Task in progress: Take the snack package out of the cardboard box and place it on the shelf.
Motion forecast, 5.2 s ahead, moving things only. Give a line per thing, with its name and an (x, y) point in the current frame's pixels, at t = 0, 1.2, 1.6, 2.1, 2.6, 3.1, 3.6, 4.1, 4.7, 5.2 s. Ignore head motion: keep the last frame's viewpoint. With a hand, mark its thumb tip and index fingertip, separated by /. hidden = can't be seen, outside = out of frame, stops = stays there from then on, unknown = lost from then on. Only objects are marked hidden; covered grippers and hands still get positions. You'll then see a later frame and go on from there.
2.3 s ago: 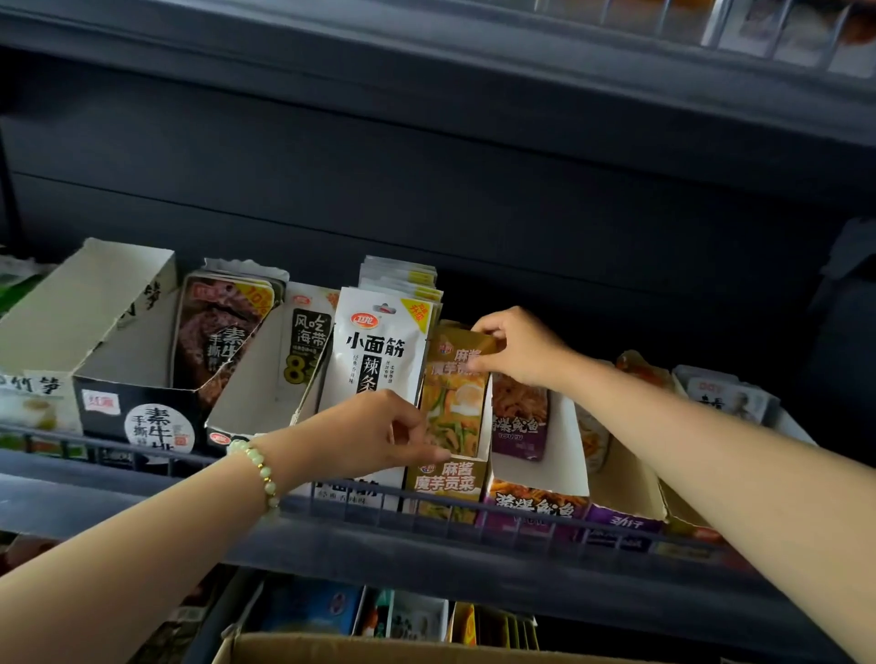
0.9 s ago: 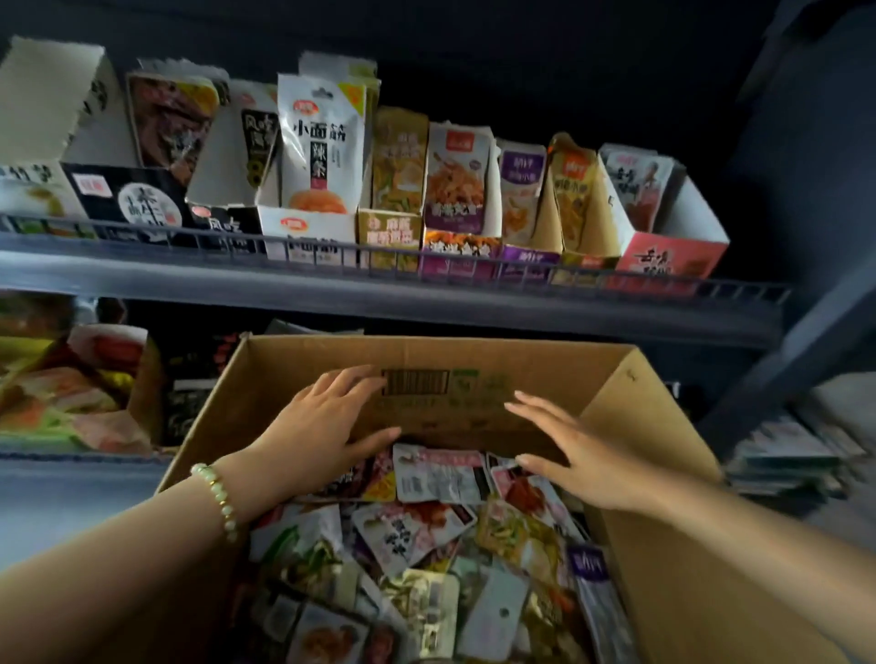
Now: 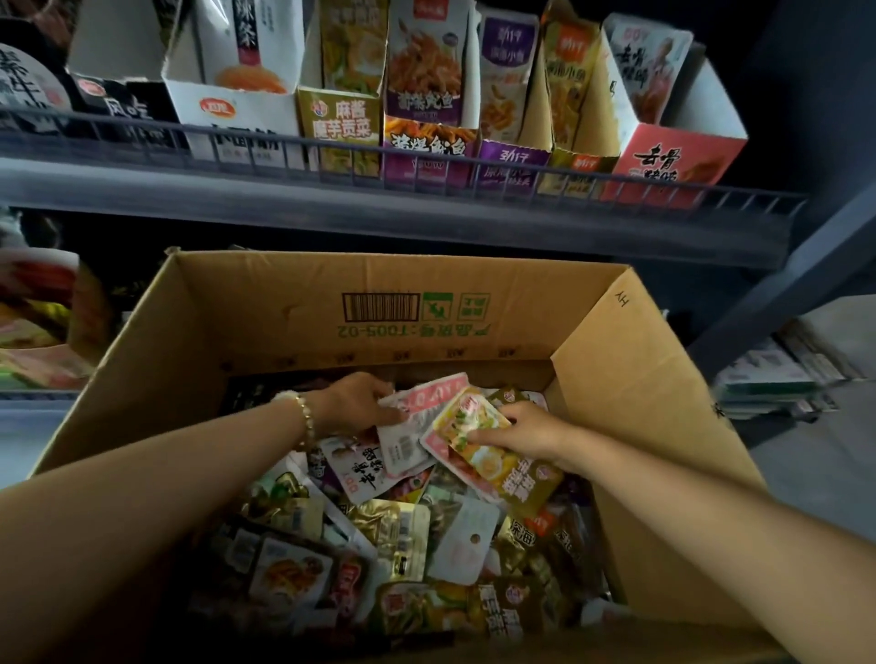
yellow konjac snack packet: (495, 452) (456, 438) stops
pink and white pork trotter packet: (415, 418) (400, 326) (329, 289) (370, 278) (357, 329) (331, 334) (203, 349) (190, 317) hidden hidden
pink and white pork trotter packet: (456, 459) (448, 358) (425, 296) (518, 240) (435, 363) (380, 338) (265, 356) (269, 333) hidden hidden
pink and white pork trotter packet: (367, 468) (367, 468) (367, 468) (367, 468) (367, 468) (367, 468) (364, 464) (417, 431) (404, 321) (449, 330)
left hand: (405, 413)/(397, 422) (432, 357)/(420, 349) (366, 265)/(370, 280) (351, 258)/(355, 252) (393, 272)/(355, 292) (381, 320)/(386, 336) (274, 334)/(289, 337) (271, 302)/(283, 312) (432, 326)/(426, 306) (450, 368)/(423, 317)
right hand: (460, 437)/(482, 443) (421, 397)/(438, 351) (453, 316)/(435, 306) (523, 258)/(517, 254) (435, 331)/(409, 329) (434, 332)/(430, 328) (377, 481)/(375, 406) (427, 407)/(442, 401) (435, 294)/(443, 309) (447, 346)/(453, 293)

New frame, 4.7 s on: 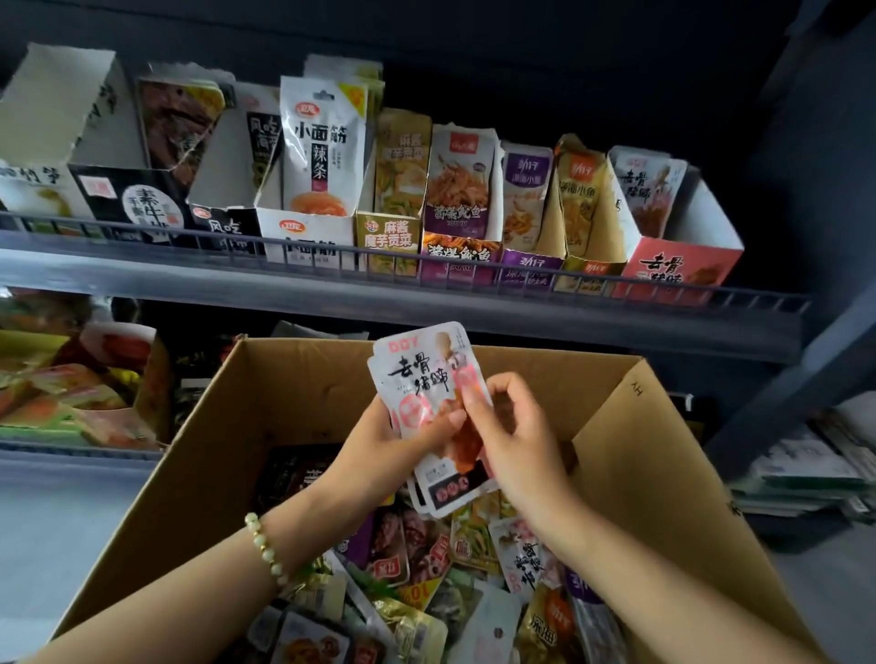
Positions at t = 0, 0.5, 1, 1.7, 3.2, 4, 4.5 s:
pink and white pork trotter packet: (435, 415) (476, 420) (756, 206) (702, 179) (650, 192) stops
left hand: (458, 413)/(453, 393) (473, 452)/(450, 402) (626, 272)/(611, 186) (668, 235)/(639, 234) (647, 219)/(629, 187) (417, 496)/(400, 466) (481, 524)/(462, 486)
right hand: (461, 383)/(468, 395) (470, 430)/(477, 382) (710, 243)/(714, 202) (675, 200)/(684, 175) (677, 214)/(698, 136) (478, 523)/(482, 466) (511, 531)/(518, 510)

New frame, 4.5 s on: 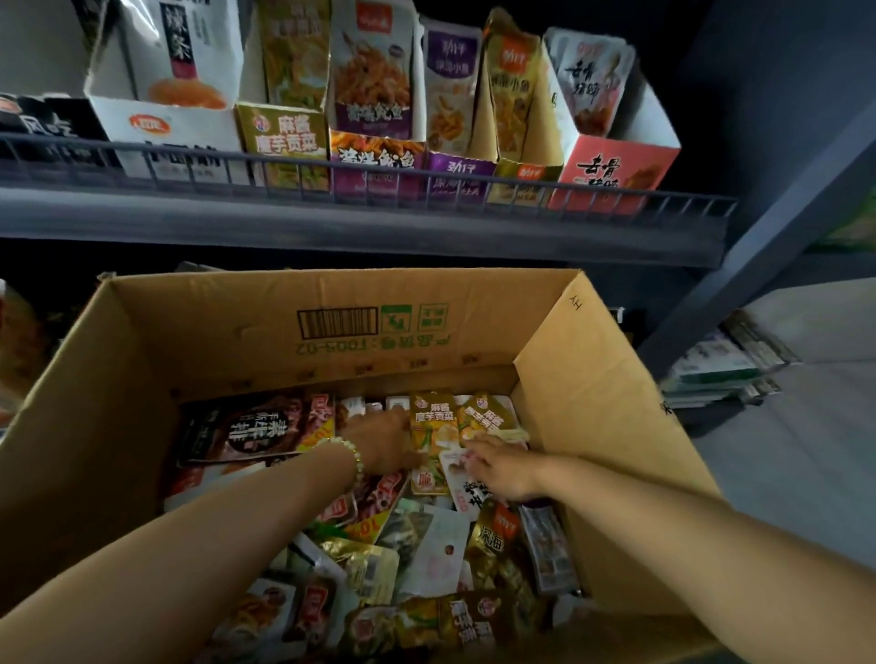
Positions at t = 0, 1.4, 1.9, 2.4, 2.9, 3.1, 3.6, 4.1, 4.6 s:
yellow konjac snack packet: (433, 438) (383, 365) (363, 390) (401, 341) (392, 315) (391, 230) outside (290, 49) (298, 40)
gold fish snack packets: hidden (302, 365) (277, 348) (314, 404) (301, 377) (273, 314) (134, 65) (161, 53) (191, 19)
left hand: (428, 453)/(407, 419) (279, 315)/(292, 304) (360, 342)/(348, 352) (342, 374)/(352, 352) (334, 350)/(346, 311) (288, 269)/(309, 239) outside outside outside
right hand: (459, 455)/(465, 434) (361, 361)/(355, 343) (361, 363)/(340, 365) (402, 331)/(450, 270) (417, 294)/(424, 256) (416, 206)/(432, 159) outside (298, 0)/outside outside/(233, 18)

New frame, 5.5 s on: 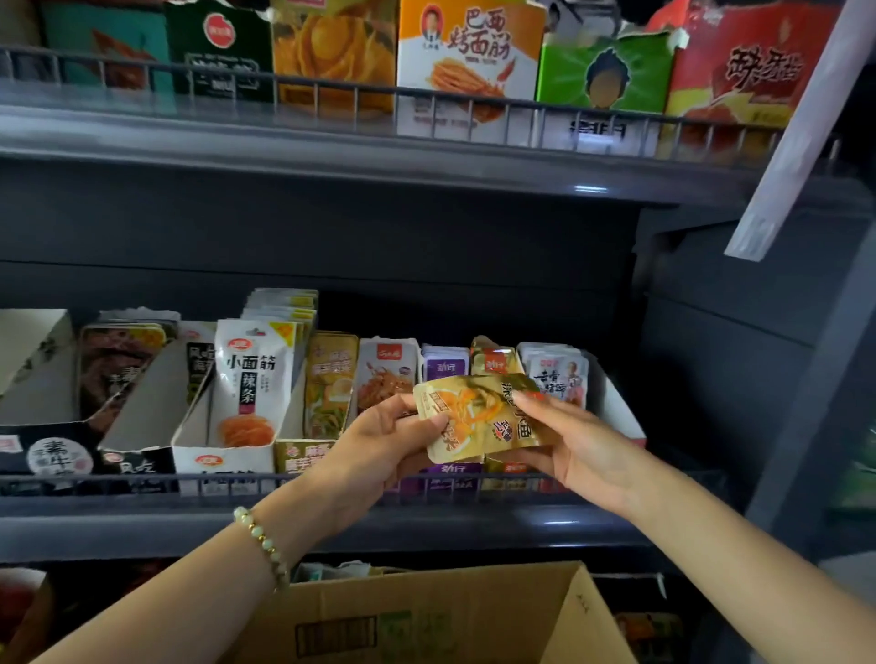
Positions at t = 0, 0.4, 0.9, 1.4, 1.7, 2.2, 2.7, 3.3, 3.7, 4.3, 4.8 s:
gold fish snack packets: (486, 416) (548, 388) (508, 401) (500, 397) stops
left hand: (445, 417)/(454, 405) (504, 399)/(509, 396) (515, 448)/(498, 459) (510, 455)/(491, 462) (509, 456)/(491, 461) (505, 454)/(499, 425) outside outside outside outside (310, 654)/(307, 639)
right hand: (510, 400)/(493, 393) (571, 382)/(561, 368) (498, 396)/(505, 374) (498, 393)/(487, 354) (494, 385)/(485, 346) (516, 408)/(503, 359) outside/(460, 646) outside outside outside outside/(413, 625)

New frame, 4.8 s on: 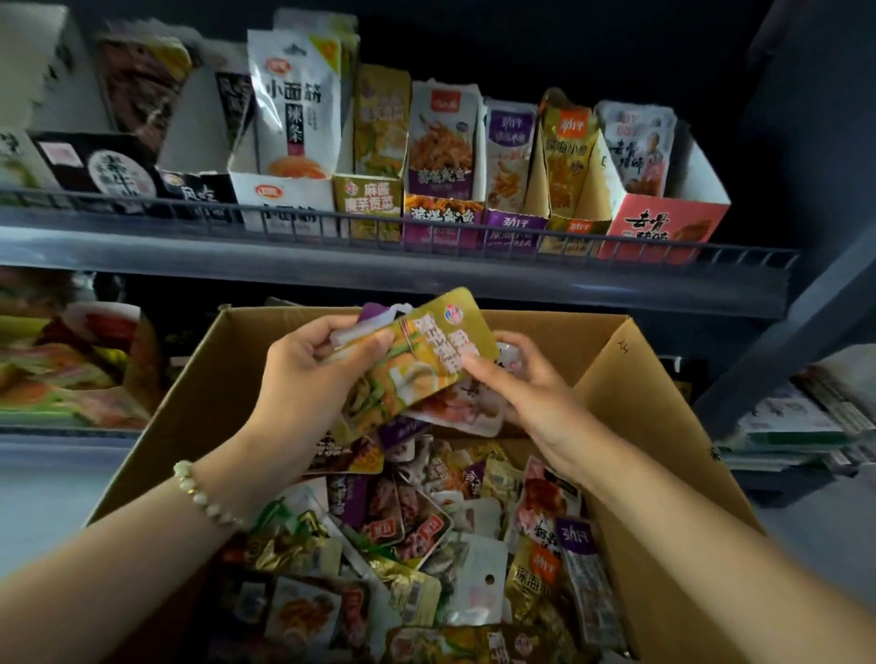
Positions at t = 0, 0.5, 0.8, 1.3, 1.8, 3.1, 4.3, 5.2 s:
yellow konjac snack packet: (411, 364) (425, 378) (416, 352) (460, 389) (485, 363) (412, 51) (379, 114) (379, 114)
pink and white pork trotter packet: (465, 397) (450, 401) (450, 362) (405, 399) (404, 366) (243, 83) (418, 152) (648, 167)
white and purple squid packet with red logo: hidden hidden hidden (422, 322) (358, 315) (151, 54) (341, 116) (527, 137)
left hand: (388, 330)/(383, 323) (402, 358)/(409, 360) (390, 339)/(398, 342) (432, 377)/(456, 370) (413, 358)/(427, 347) (248, 86)/(265, 86) (420, 154)/(413, 146) (583, 173)/(570, 168)
right hand: (459, 360)/(470, 335) (443, 381)/(462, 353) (420, 400)/(416, 386) (465, 371)/(456, 351) (498, 337)/(520, 295) (420, 50)/(444, 12) (388, 114)/(408, 84) (686, 122)/(668, 122)

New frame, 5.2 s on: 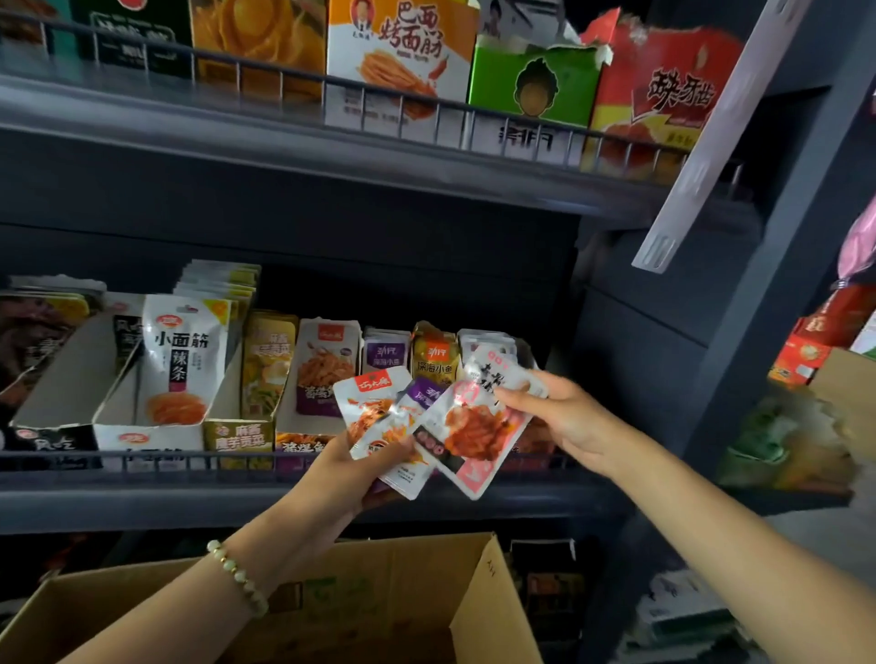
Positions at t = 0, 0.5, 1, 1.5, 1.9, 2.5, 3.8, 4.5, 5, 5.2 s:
pink and white pork trotter packet: (478, 420) (504, 376) (494, 385) (497, 388) stops
purple and white fish snack packet: (411, 435) (400, 407) (405, 415) (386, 389) (406, 340) (389, 385) (368, 383) stops
white and purple squid packet with red logo: (370, 411) (360, 385) (366, 391) (328, 383) (302, 375) (282, 372) (332, 365) (330, 371) (316, 370) (316, 370)
left hand: (415, 443)/(410, 431) (397, 410)/(388, 402) (403, 418)/(395, 409) (368, 415)/(355, 399) (316, 373)/(306, 375) (286, 379)/(277, 364) (299, 409)/(292, 403) (297, 412)/(290, 403) (211, 544)/(238, 478) outside/(208, 601)
right hand: (494, 395)/(489, 384) (510, 369)/(514, 357) (495, 362)/(500, 345) (410, 367)/(410, 358) (428, 324)/(429, 309) (390, 356)/(389, 344) (337, 333)/(332, 322) (335, 339)/(335, 319) (365, 507)/(352, 465) (350, 638)/(342, 596)

